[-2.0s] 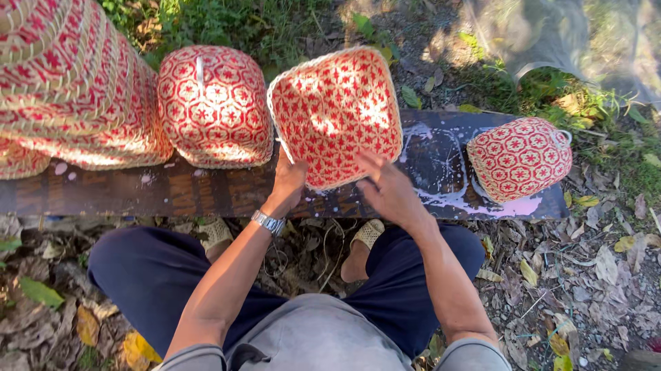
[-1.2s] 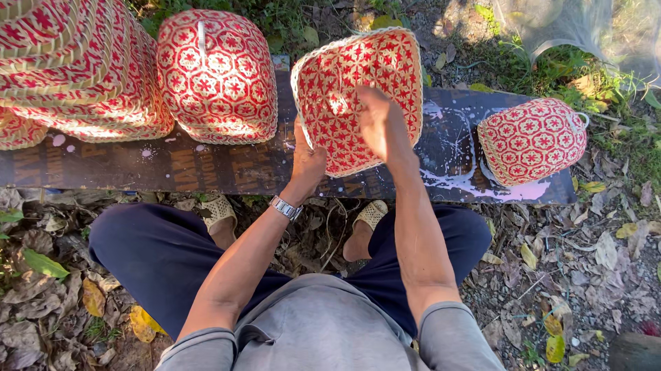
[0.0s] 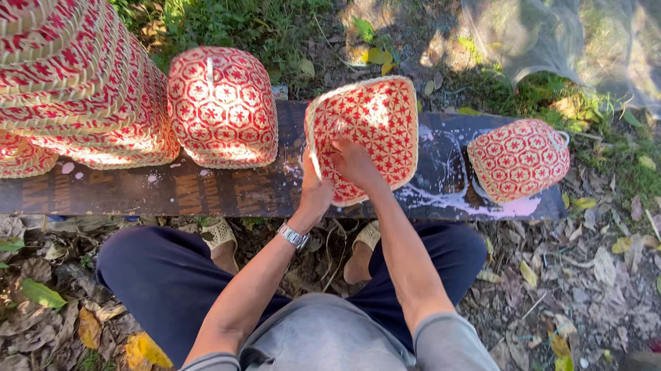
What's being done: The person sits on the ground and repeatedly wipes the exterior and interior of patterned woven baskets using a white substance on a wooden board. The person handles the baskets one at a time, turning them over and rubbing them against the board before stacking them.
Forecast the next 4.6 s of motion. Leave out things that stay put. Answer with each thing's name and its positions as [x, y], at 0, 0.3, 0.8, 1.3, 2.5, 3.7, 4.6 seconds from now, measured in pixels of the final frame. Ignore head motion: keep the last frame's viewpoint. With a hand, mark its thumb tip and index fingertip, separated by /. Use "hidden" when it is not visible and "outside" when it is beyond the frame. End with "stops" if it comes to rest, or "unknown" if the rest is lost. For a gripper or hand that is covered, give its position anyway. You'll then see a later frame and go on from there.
red and cream patterned woven basket: [362, 139] [333, 125] [366, 124] [354, 162] [349, 133] [351, 128] [363, 153]
left hand: [326, 182]/[311, 147] [316, 176]/[296, 153] [317, 161]/[290, 130] [307, 181]/[310, 163] [318, 180]/[301, 146] [320, 176]/[300, 146] [320, 193]/[309, 157]
right hand: [337, 146]/[332, 136] [381, 149]/[406, 129] [408, 145]/[415, 121] [395, 146]/[407, 117] [346, 142]/[337, 129] [405, 138]/[414, 117] [354, 151]/[356, 140]

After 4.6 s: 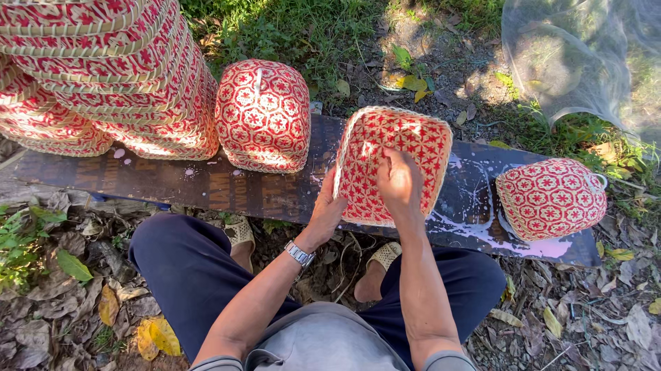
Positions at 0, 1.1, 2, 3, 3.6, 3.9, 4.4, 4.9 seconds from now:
red and cream patterned woven basket: [393, 167] [404, 156] [376, 137] [374, 141] [374, 138] [373, 148] [374, 148] [373, 91]
left hand: [347, 200]/[341, 165] [319, 156]/[347, 160] [315, 156]/[328, 151] [314, 165]/[330, 160] [315, 168]/[331, 162] [316, 167]/[332, 161] [317, 165]/[329, 157] [279, 157]/[287, 152]
right hand: [386, 164]/[389, 153] [464, 172]/[453, 145] [438, 167]/[443, 153] [421, 167]/[425, 156] [422, 166]/[429, 165] [423, 154]/[424, 152] [416, 126]/[417, 123] [423, 40]/[421, 42]

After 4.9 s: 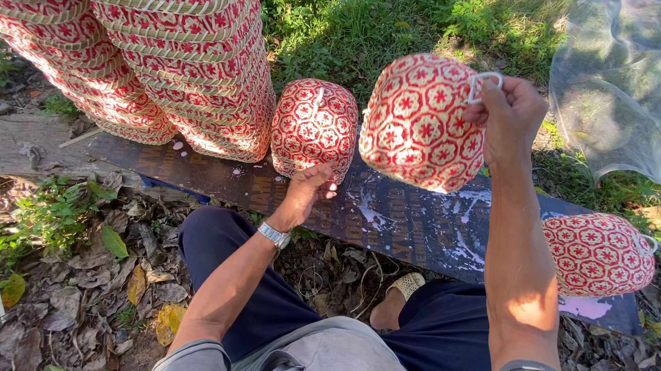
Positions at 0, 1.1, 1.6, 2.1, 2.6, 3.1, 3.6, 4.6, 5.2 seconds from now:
red and cream patterned woven basket: [426, 122] [313, 107] [313, 113] stops
red and cream patterned woven basket: hidden hidden hidden hidden hidden hidden hidden [464, 164] [452, 175]
red and cream patterned woven basket: [597, 255] [597, 255] [597, 255] [597, 255] [597, 255] [597, 255] [588, 246] [489, 178] [487, 185]
left hand: [327, 171]/[335, 167] [276, 121]/[265, 110] [286, 129]/[262, 114] [295, 129]/[280, 110] [295, 135]/[267, 112] [366, 206]/[369, 176] [381, 247]/[387, 226] [482, 176]/[491, 178] [478, 191]/[481, 199]
right hand: [488, 81]/[485, 82] [320, 50]/[326, 51] [339, 74]/[346, 68] [354, 120]/[367, 108] [377, 141]/[387, 130] [585, 229]/[612, 228] [635, 238]/[650, 241] [494, 191]/[510, 173] [495, 197]/[501, 185]

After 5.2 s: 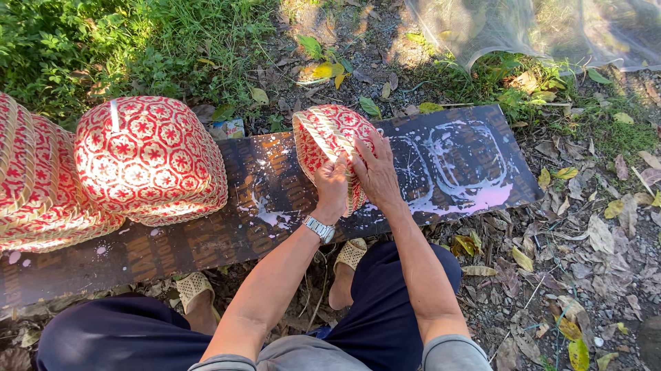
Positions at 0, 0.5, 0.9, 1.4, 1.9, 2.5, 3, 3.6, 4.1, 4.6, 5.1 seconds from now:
red and cream patterned woven basket: [312, 153] [329, 160] [286, 169] [282, 165] [295, 178] [294, 217] [287, 191] [297, 169] [297, 146] [310, 163] [309, 158]
red and cream patterned woven basket: [345, 149] [387, 144] [424, 125] [387, 159] stops
left hand: [342, 157]/[350, 163] [304, 171]/[309, 174] [229, 182]/[241, 172] [220, 188]/[231, 177] [223, 201]/[242, 188] [246, 173]/[252, 158] [231, 184]/[247, 180] [213, 186]/[220, 178] [259, 196]/[246, 166] [269, 218]/[247, 181] [267, 220]/[242, 183]
right hand: [356, 158]/[360, 141] [425, 145]/[426, 136] [435, 152]/[429, 133] [362, 176]/[363, 172] [359, 171]/[335, 156] [350, 190]/[338, 190] [381, 167]/[354, 166] [339, 185]/[342, 175] [294, 223]/[299, 216] [297, 175]/[282, 155] [302, 164]/[291, 157]

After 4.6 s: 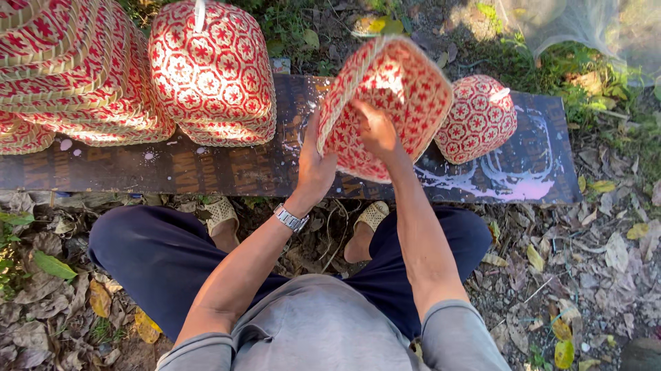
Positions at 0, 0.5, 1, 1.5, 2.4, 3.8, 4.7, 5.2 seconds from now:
red and cream patterned woven basket: [384, 108] [384, 103] [387, 116] [384, 114] [379, 106] [365, 122] [385, 117] [362, 122]
left hand: [331, 155]/[319, 112] [330, 156]/[316, 112] [330, 157]/[315, 115] [323, 161]/[309, 120] [321, 165]/[306, 121] [324, 163]/[317, 128] [284, 127]/[298, 128] [291, 127]/[307, 121]
right hand: [365, 119]/[354, 95] [371, 109]/[361, 100] [367, 105]/[357, 87] [368, 117]/[360, 97] [365, 110]/[355, 91] [351, 130]/[342, 111] [460, 113]/[449, 89] [443, 108]/[438, 99]

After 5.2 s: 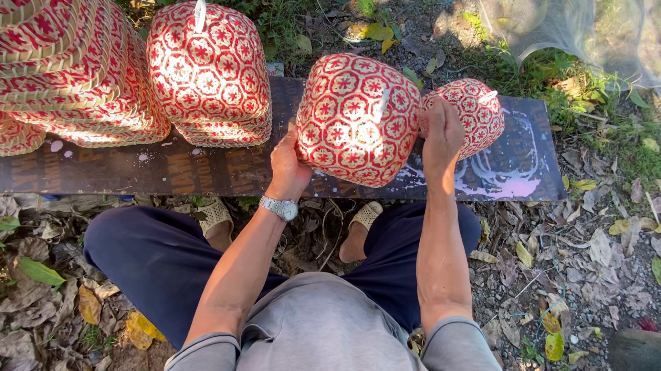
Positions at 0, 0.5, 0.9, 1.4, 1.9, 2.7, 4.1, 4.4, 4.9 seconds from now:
red and cream patterned woven basket: [358, 120] [347, 101] [270, 25] [210, 50] [209, 57] [199, 54] stops
red and cream patterned woven basket: [467, 117] [467, 117] [467, 117] [467, 117] [467, 117] [467, 117] [401, 82] [350, 112] [350, 119]
left hand: [289, 125]/[304, 119] [278, 115]/[292, 112] [168, 101]/[159, 84] [147, 84]/[123, 60] [154, 87]/[132, 70] [169, 102]/[129, 84] [322, 132]/[315, 124] [302, 108]/[317, 108] [289, 116]/[312, 114]
right hand: [436, 104]/[430, 96] [380, 61]/[382, 52] outside outside unknown

